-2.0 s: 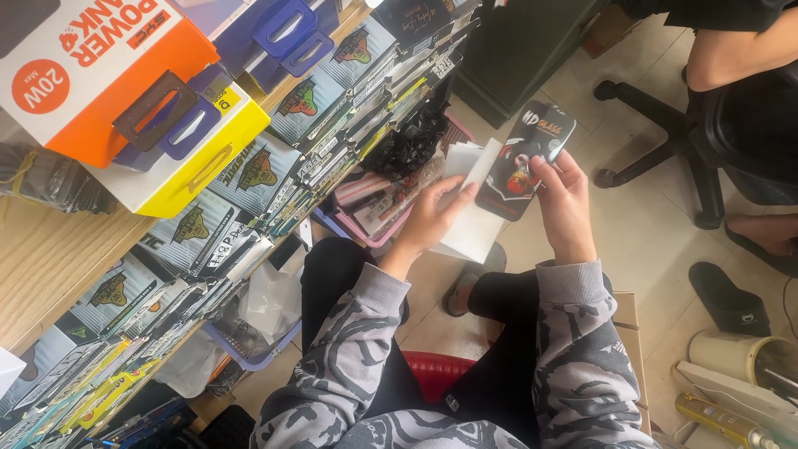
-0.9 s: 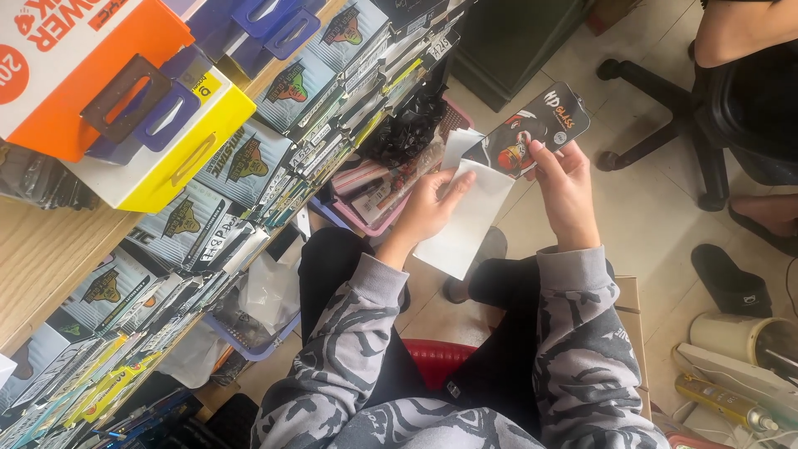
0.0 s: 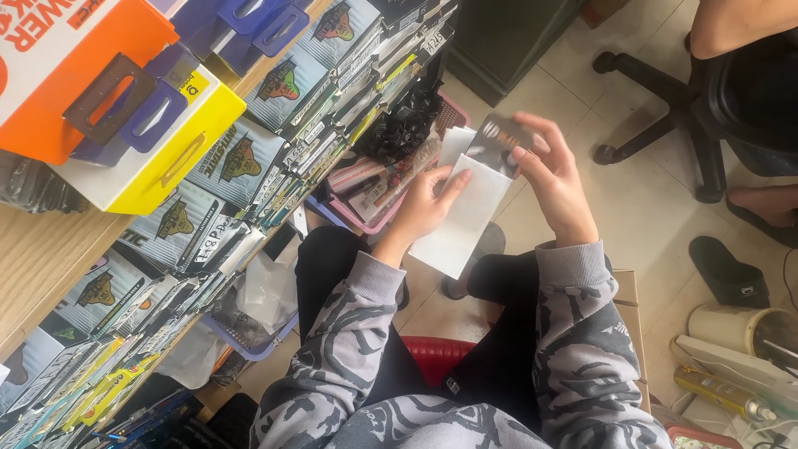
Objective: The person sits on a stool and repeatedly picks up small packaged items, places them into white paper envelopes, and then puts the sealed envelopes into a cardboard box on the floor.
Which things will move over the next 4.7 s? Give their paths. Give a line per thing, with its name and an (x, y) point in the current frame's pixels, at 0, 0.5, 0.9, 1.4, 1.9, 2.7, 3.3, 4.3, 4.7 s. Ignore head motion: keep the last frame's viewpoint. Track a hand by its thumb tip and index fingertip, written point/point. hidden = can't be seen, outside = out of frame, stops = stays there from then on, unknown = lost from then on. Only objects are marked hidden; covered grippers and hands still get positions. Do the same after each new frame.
stack of white paper envelopes: (455, 147) (465, 144) (468, 180) (491, 193) (494, 193) (471, 184) (461, 209) (459, 210) (449, 208)
white paper envelope: (460, 217) (464, 210) (660, 209) (604, 375) (593, 369) hidden hidden hidden hidden
black and gold screen protector: hidden hidden hidden hidden hidden hidden hidden (559, 123) (540, 134)
white paper envelope: hidden hidden hidden hidden hidden (472, 191) (485, 174) (489, 179) (470, 169)
left hand: (473, 175)/(480, 185) (471, 170)/(477, 179) (463, 162)/(480, 166) (490, 178)/(501, 178) (493, 178)/(503, 181) (478, 183)/(473, 162) (485, 178)/(487, 172) (480, 175)/(476, 190) (465, 168)/(469, 182)
right hand: (514, 148)/(517, 111) (486, 177)/(487, 144) (711, 231)/(713, 227) (632, 390)/(636, 389) (620, 390)/(628, 387) (530, 129)/(535, 123) (536, 130)/(520, 138) (585, 118)/(579, 126) (574, 120)/(566, 144)

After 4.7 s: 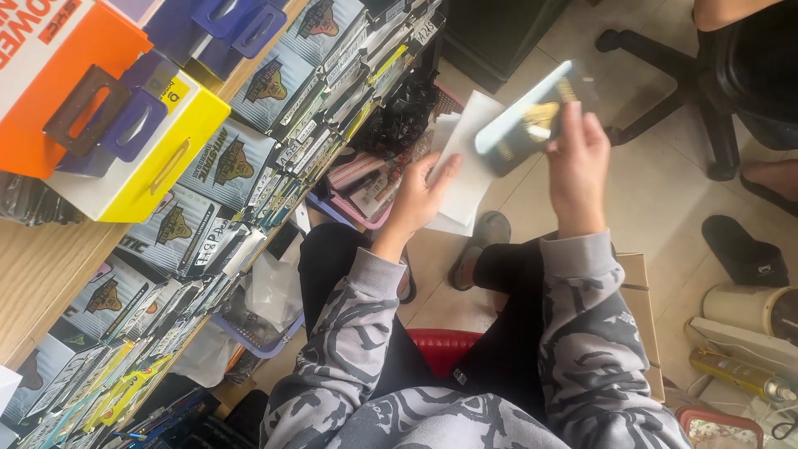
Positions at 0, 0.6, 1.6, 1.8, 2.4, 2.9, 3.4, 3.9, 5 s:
black and gold screen protector: (536, 118) (495, 116) (497, 117) (503, 119) (489, 109) (490, 107) (496, 115) (508, 131) (499, 118)
white paper envelope: (465, 158) (448, 133) (450, 134) (456, 135) (443, 129) (442, 129) (449, 132) (462, 143) (451, 134)
left hand: (460, 158)/(465, 172) (452, 155)/(440, 181) (450, 159)/(459, 165) (458, 156)/(470, 156) (441, 154)/(452, 162) (441, 155)/(451, 160) (451, 156)/(445, 178) (463, 166)/(451, 187) (449, 159)/(459, 161)
right hand: (570, 102)/(564, 128) (501, 135)/(491, 101) (464, 167)/(454, 128) (475, 161)/(455, 139) (467, 168)/(448, 128) (501, 137)/(488, 111) (481, 160)/(474, 114) (533, 116)/(542, 74) (505, 137)/(500, 99)

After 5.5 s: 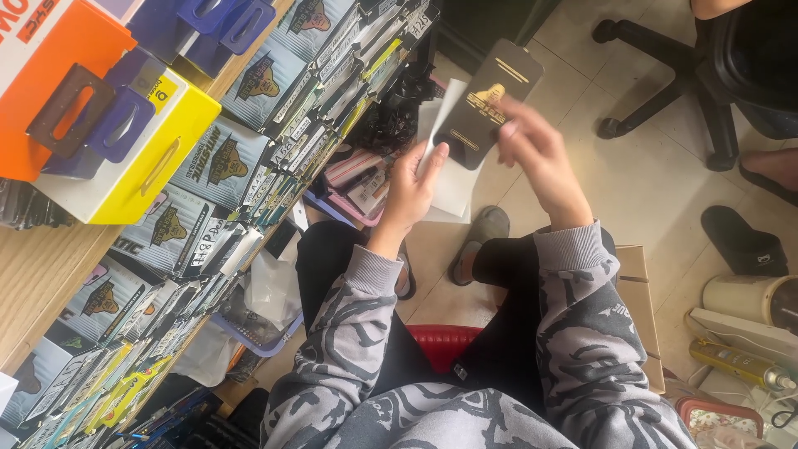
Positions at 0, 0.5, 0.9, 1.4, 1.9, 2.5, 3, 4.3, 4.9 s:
stack of white paper envelopes: (450, 186) (460, 197) (448, 134) (453, 135) (453, 135) (444, 133) (459, 130) (476, 165) (472, 163)
black and gold screen protector: (487, 104) (515, 119) (495, 138) (533, 100) (507, 126) (482, 135) hidden hidden hidden
white paper envelope: (441, 125) (463, 135) (461, 202) (468, 202) (463, 208) (459, 203) (458, 199) (617, 350) (609, 344)
left hand: (440, 152)/(450, 156) (466, 164)/(470, 163) (455, 156)/(465, 159) (472, 162)/(475, 176) (468, 162)/(475, 175) (462, 156)/(473, 161) (461, 151)/(470, 158) (471, 157)/(481, 150) (464, 156)/(477, 147)
right hand: (503, 128)/(491, 97) (522, 109)/(520, 98) (488, 123)/(495, 122) (545, 99)/(551, 92) (510, 117)/(509, 115) (500, 132)/(499, 107) (476, 169)/(474, 148) (643, 367)/(647, 368) (650, 350)/(656, 339)

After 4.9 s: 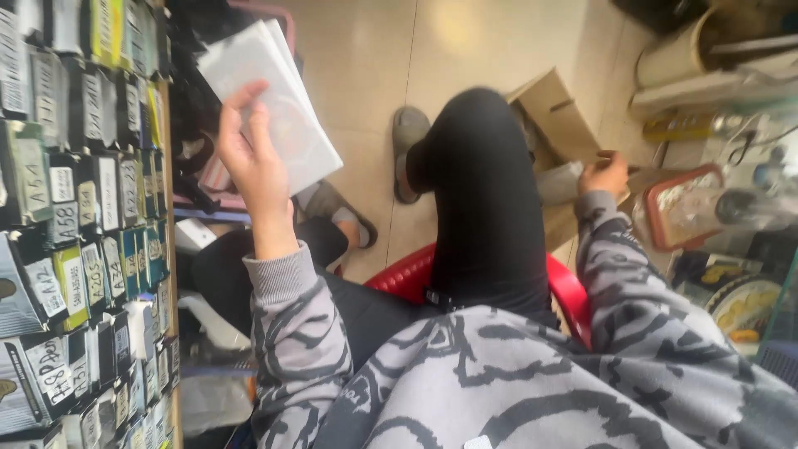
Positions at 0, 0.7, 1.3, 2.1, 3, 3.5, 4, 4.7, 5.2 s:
stack of white paper envelopes: (272, 110) (262, 127) (249, 128) (258, 132) (274, 145) (287, 153) (260, 148) (284, 146) (280, 150)
black and red HD Glass screen protector: hidden hidden hidden hidden outside (285, 38) (219, 16) (252, 27) (254, 27)
white paper envelope: (272, 115) (266, 119) (280, 87) (286, 112) (278, 114) (235, 89) (187, 85) (224, 80) (219, 79)
left hand: (256, 108)/(263, 86) (261, 108)/(243, 83) (247, 102)/(214, 67) (271, 101)/(293, 118) (247, 100)/(268, 103) (249, 94)/(284, 108) (207, 98)/(250, 113) (237, 102)/(271, 126) (233, 100)/(268, 124)
right hand: (596, 169)/(597, 155) (235, 31)/outside (277, 6)/outside outside/(275, 14) outside outside (242, 113)/(206, 94) (238, 72)/outside (249, 21)/outside

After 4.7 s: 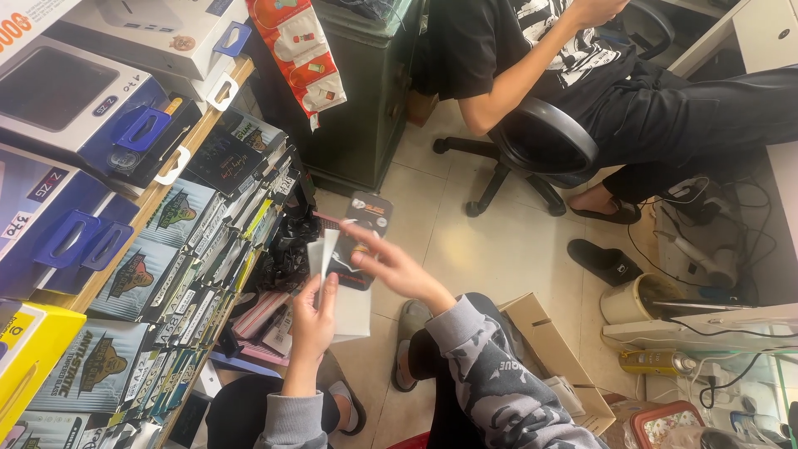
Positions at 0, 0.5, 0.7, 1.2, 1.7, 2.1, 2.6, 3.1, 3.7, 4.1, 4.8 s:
stack of white paper envelopes: (348, 307) (347, 308) (349, 310) (334, 302) (343, 306) (349, 311) (348, 309) (350, 311) (350, 311) (349, 307) (330, 258)
black and red HD Glass screen protector: (359, 241) (361, 241) (365, 242) (338, 234) (352, 237) (364, 243) (357, 239) (363, 244) (362, 241) (361, 235) (384, 215)
white paper envelope: (328, 262) (328, 261) (332, 262) (307, 261) (318, 259) (332, 262) (326, 262) (333, 262) (331, 262) (348, 295) (353, 313)
left hand: (332, 275)/(343, 293) (332, 273)/(344, 291) (335, 275)/(347, 292) (319, 271)/(336, 278) (324, 271)/(340, 286) (335, 276)/(346, 296) (330, 277)/(342, 293) (336, 275)/(348, 291) (333, 276)/(346, 293) (342, 279)/(349, 295) (342, 277)/(354, 284)
right hand: (350, 261)/(340, 225) (365, 240)/(354, 210) (379, 227)/(385, 192) (341, 294)/(319, 272) (357, 249)/(344, 230) (360, 248)/(353, 213) (353, 260)/(336, 239) (356, 252)/(347, 216) (372, 231)/(385, 190) (370, 234)/(367, 224) (395, 214)/(394, 209)

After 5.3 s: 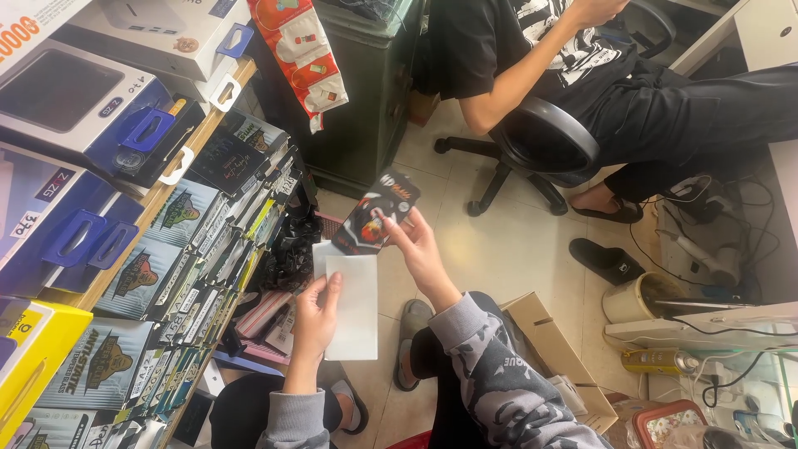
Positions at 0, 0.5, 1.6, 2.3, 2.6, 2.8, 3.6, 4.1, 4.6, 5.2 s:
stack of white paper envelopes: (322, 258) (328, 262) (328, 259) (329, 260) (325, 260) (330, 260) (336, 255) (345, 284) (360, 279) (346, 281)
black and red HD Glass screen protector: (375, 217) (372, 219) (371, 225) (369, 234) (362, 243) (369, 242) hidden hidden hidden hidden
white paper envelope: (352, 307) (353, 311) (355, 309) (354, 314) (352, 313) (355, 316) (353, 308) (530, 270) (553, 395) hidden
left hand: (338, 271)/(352, 277) (347, 276)/(357, 279) (342, 274)/(356, 276) (343, 276)/(358, 280) (340, 276)/(353, 276) (347, 278)/(359, 284) (337, 272)/(346, 271) (336, 273)/(340, 265) (353, 273)/(362, 263) (341, 279)/(342, 262)
right hand: (385, 220)/(387, 198) (379, 224)/(380, 207) (379, 226)/(377, 210) (372, 233)/(368, 218) (366, 241)/(366, 220) (379, 228)/(382, 197) (363, 268)/(358, 254) (560, 281)/(563, 278) (575, 409)/(577, 402) (550, 316)/(555, 311)

